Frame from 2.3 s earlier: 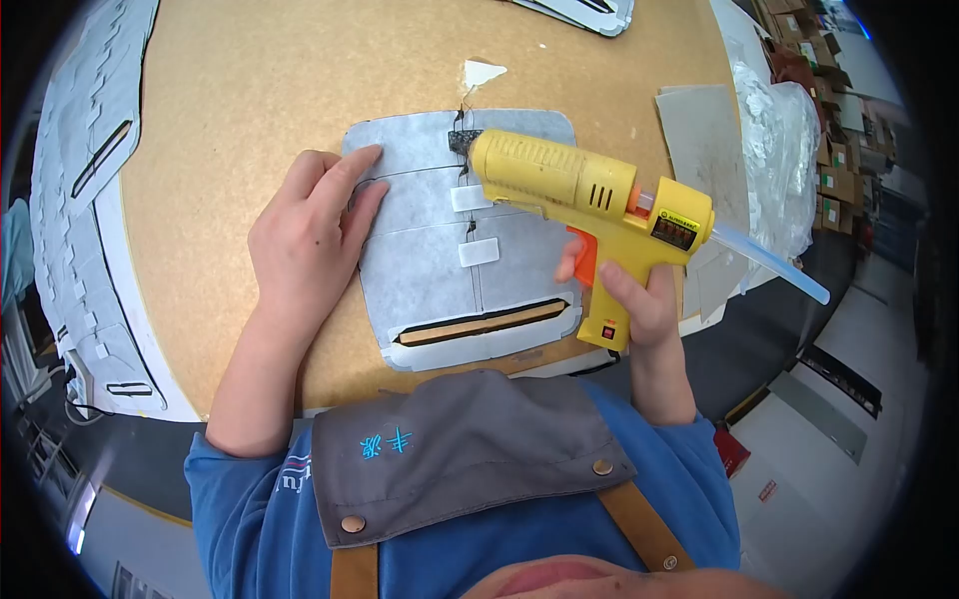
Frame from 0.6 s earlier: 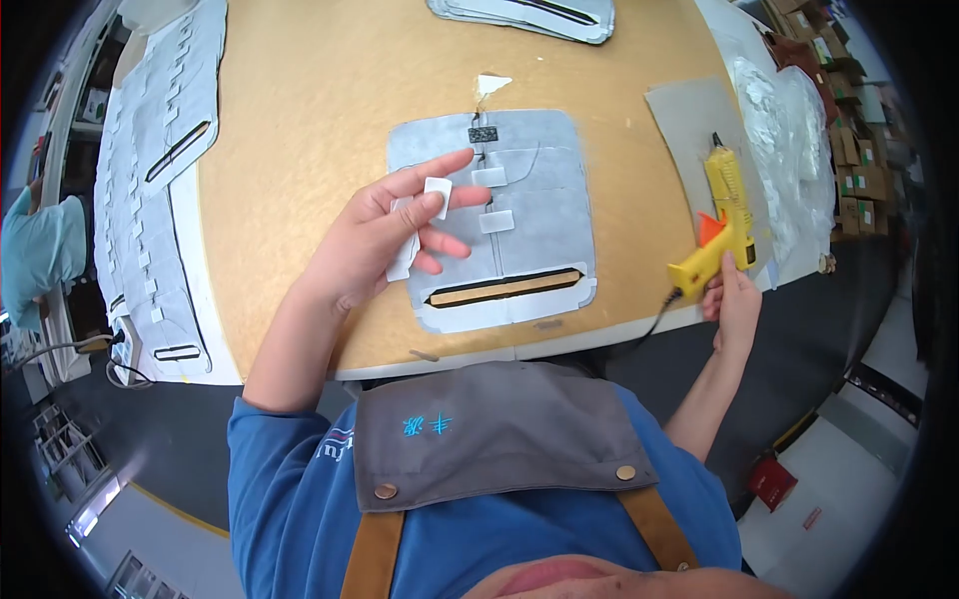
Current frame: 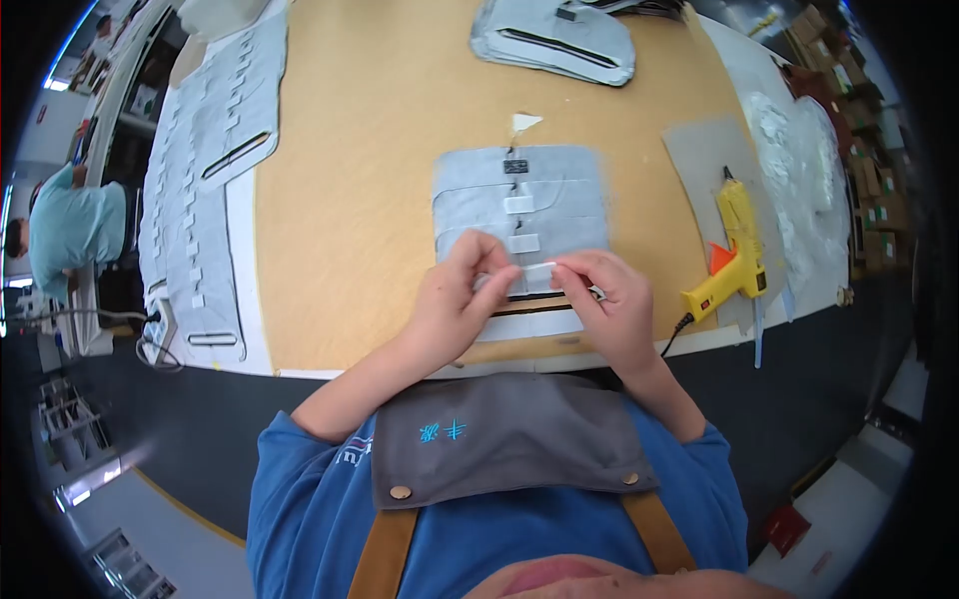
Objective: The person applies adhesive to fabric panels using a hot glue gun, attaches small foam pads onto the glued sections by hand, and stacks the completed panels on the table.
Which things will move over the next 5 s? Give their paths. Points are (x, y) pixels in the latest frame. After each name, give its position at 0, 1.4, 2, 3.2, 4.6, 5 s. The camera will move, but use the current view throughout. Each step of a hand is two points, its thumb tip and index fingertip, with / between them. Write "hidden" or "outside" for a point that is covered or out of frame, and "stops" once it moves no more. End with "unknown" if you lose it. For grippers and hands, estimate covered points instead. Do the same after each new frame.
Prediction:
small white foam pad: (536, 274) (510, 160) (516, 162) (514, 163) (505, 170) (506, 171)
left hand: (512, 270)/(501, 266) (472, 165)/(469, 159) (491, 189)/(506, 160) (469, 162)/(473, 139) (455, 173)/(431, 185) (464, 245)/(435, 253)
right hand: (557, 277)/(556, 266) (520, 159)/(532, 166) (541, 164)/(551, 153) (533, 164)/(553, 118) (469, 238)/(456, 193) (475, 227)/(468, 183)

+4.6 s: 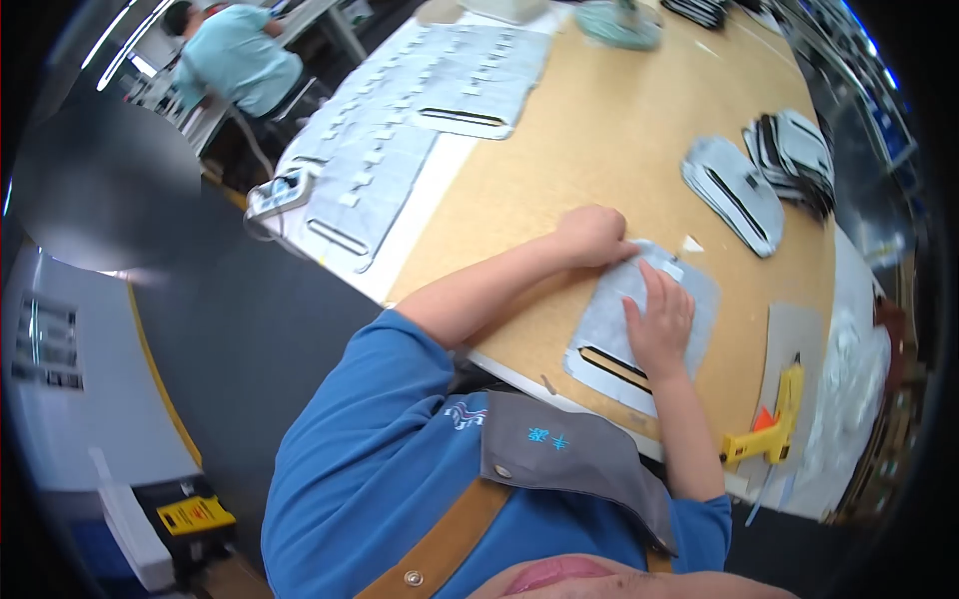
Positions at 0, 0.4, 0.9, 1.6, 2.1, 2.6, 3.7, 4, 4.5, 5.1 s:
bunch of overlapping gray fabric panels: (641, 326) (641, 327) (646, 327) (471, 158) (439, 148) (446, 144) stops
small white foam pad: (673, 271) (674, 272) (675, 272) (498, 117) (465, 110) hidden hidden hidden hidden hidden
gray slotted fabric panel: (736, 193) (736, 193) (736, 193) (736, 193) (736, 193) (736, 193) (739, 208) (738, 208) (723, 242) (697, 316)
gray slotted fabric panel: hidden hidden hidden hidden hidden hidden hidden hidden (763, 229) (740, 212)
left hand: (635, 252)/(610, 249) (619, 305)/(587, 298) (621, 311)/(596, 299) (443, 127)/(442, 120) (413, 128)/(402, 127) (541, 121)/(558, 123) (720, 241)/(709, 219) (728, 223)/(715, 218) (714, 244)/(714, 236) (723, 236)/(721, 222)
right hand: (623, 302)/(642, 265) (634, 297)/(652, 264) (637, 296)/(653, 266) (675, 360)/(692, 337) (679, 356)/(687, 344) (680, 357)/(687, 349) (679, 362)/(685, 357) (681, 361)/(685, 357) (708, 367)/(712, 366) (709, 368)/(713, 367)

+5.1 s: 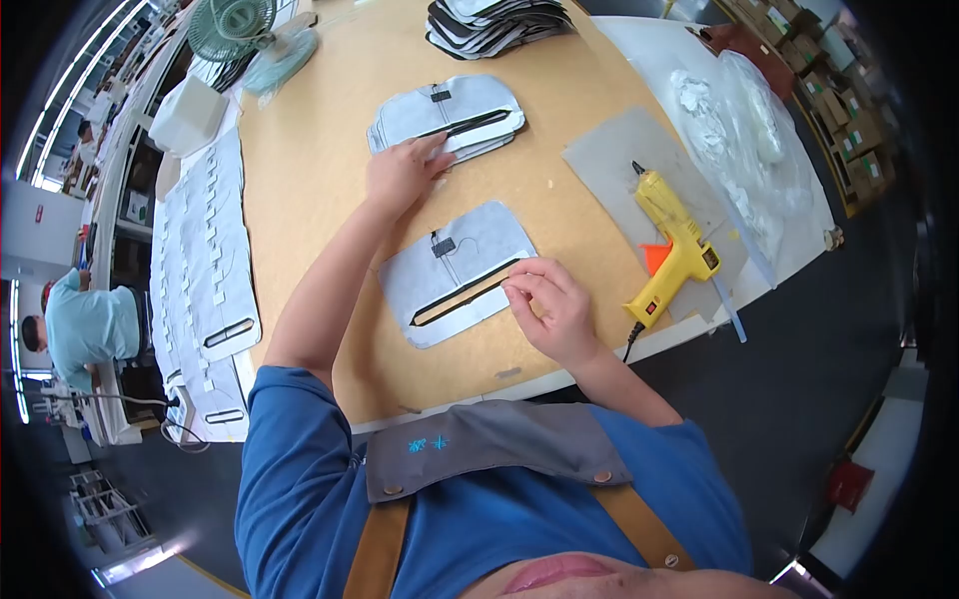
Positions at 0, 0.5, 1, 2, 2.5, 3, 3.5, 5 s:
gray slotted fabric panel: (448, 114) (425, 191) (458, 324) (468, 292) (465, 291) (446, 266) stops
gray slotted fabric panel: hidden (433, 118) (433, 118) (433, 118) (433, 118) (423, 104) (387, 132) (463, 313)
left hand: (449, 152)/(441, 140) (395, 227)/(393, 229) (407, 317)/(395, 291) (411, 304)/(397, 273) (411, 308)/(401, 276) (426, 318)/(423, 284) (408, 311)/(409, 283) (384, 317)/(370, 327)
right hand: (511, 287)/(514, 283) (556, 249)/(533, 237) (511, 284)/(511, 240) (524, 257)/(518, 248) (481, 211)/(473, 190) (439, 138)/(434, 126) (428, 133)/(412, 119) (519, 258)/(531, 234)

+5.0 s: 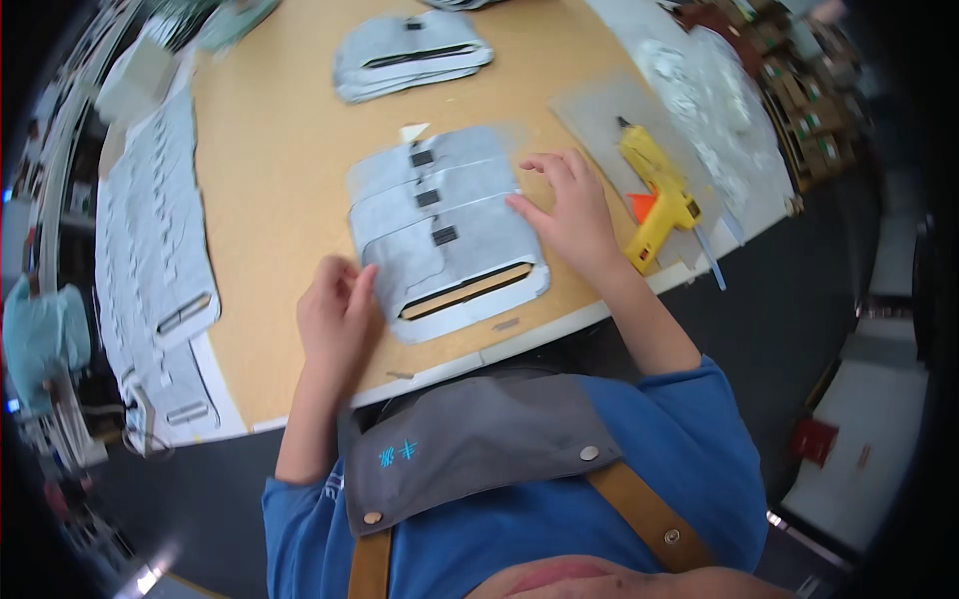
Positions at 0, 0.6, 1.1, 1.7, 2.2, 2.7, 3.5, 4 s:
yellow hot glue gun: (664, 189) (665, 188) (659, 187) (773, 165) (606, 232) (565, 261) (566, 262) (574, 252)
left hand: (368, 272)/(352, 285) (555, 238)/(556, 236) (601, 211)/(602, 188) (597, 206)/(600, 180) (381, 295)/(379, 278) (393, 312)/(377, 270) stops
right hand: (518, 201)/(532, 175) (642, 224)/(668, 236) (645, 222)/(667, 231) (735, 214)/(759, 193) (599, 301)/(585, 246) (548, 317)/(534, 267) (551, 312)/(539, 264) (559, 303)/(548, 256)

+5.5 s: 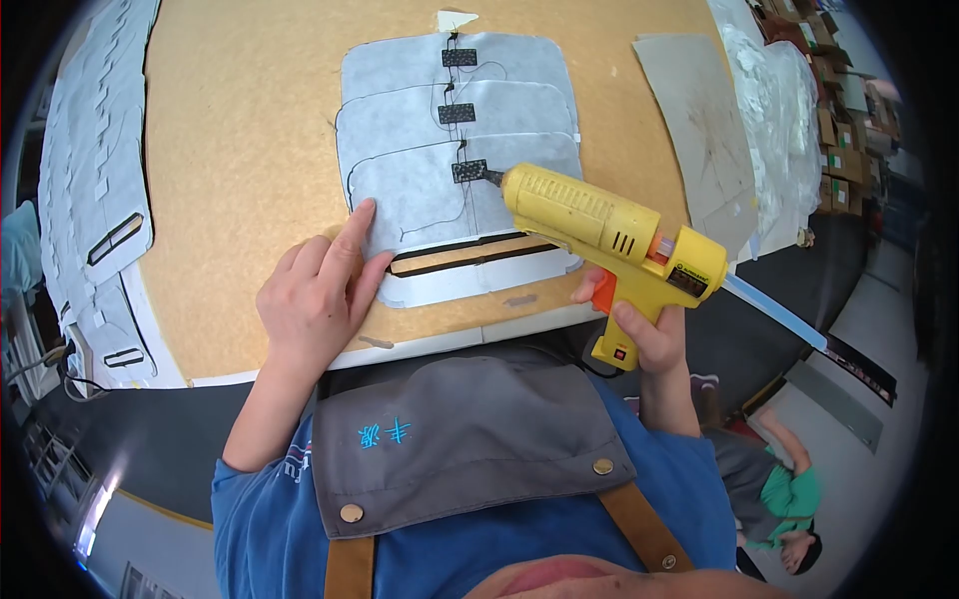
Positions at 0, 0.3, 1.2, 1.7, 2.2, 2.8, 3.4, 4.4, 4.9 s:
yellow hot glue gun: (631, 247) (621, 245) (632, 239) (631, 237) (613, 243) (631, 247) (624, 236) (724, 190) (724, 197)
right hand: (614, 309)/(607, 248) (607, 311)/(598, 248) (614, 300)/(608, 242) (614, 299)/(605, 235) (599, 303)/(588, 242) (612, 305)/(607, 245) (602, 296)/(597, 236) (734, 246)/(706, 201) (735, 236)/(696, 230)

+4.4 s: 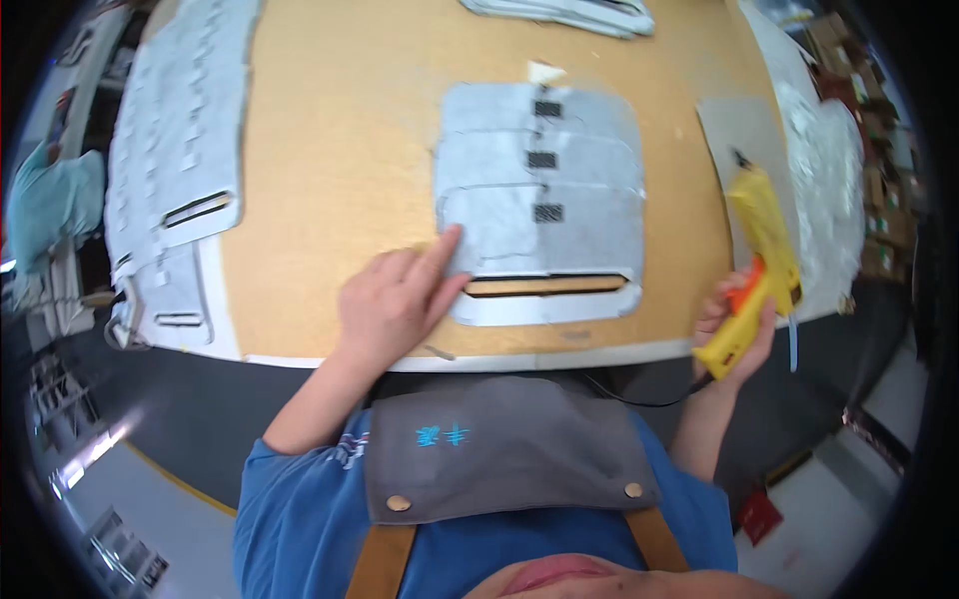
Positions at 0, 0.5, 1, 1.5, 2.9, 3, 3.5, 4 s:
bunch of white foam pads: hidden (372, 307) (469, 369) hidden hidden hidden hidden hidden
small white foam pad: hidden hidden (489, 335) (532, 338) (549, 209) (550, 210) (549, 209) (561, 219)
left hand: (453, 277)/(455, 228) (382, 283)/(391, 217) (496, 336)/(525, 282) (548, 349)/(569, 296) (506, 240)/(541, 214) (502, 240)/(538, 215) (498, 245)/(541, 211) (516, 234)/(543, 211)
right hand: (771, 304)/(750, 261) (774, 296)/(740, 288) (611, 336)/(623, 318) (546, 337)/(545, 318) (564, 219)/(578, 219) (565, 222)/(583, 218) (563, 257)/(561, 217) (692, 255)/(705, 250)

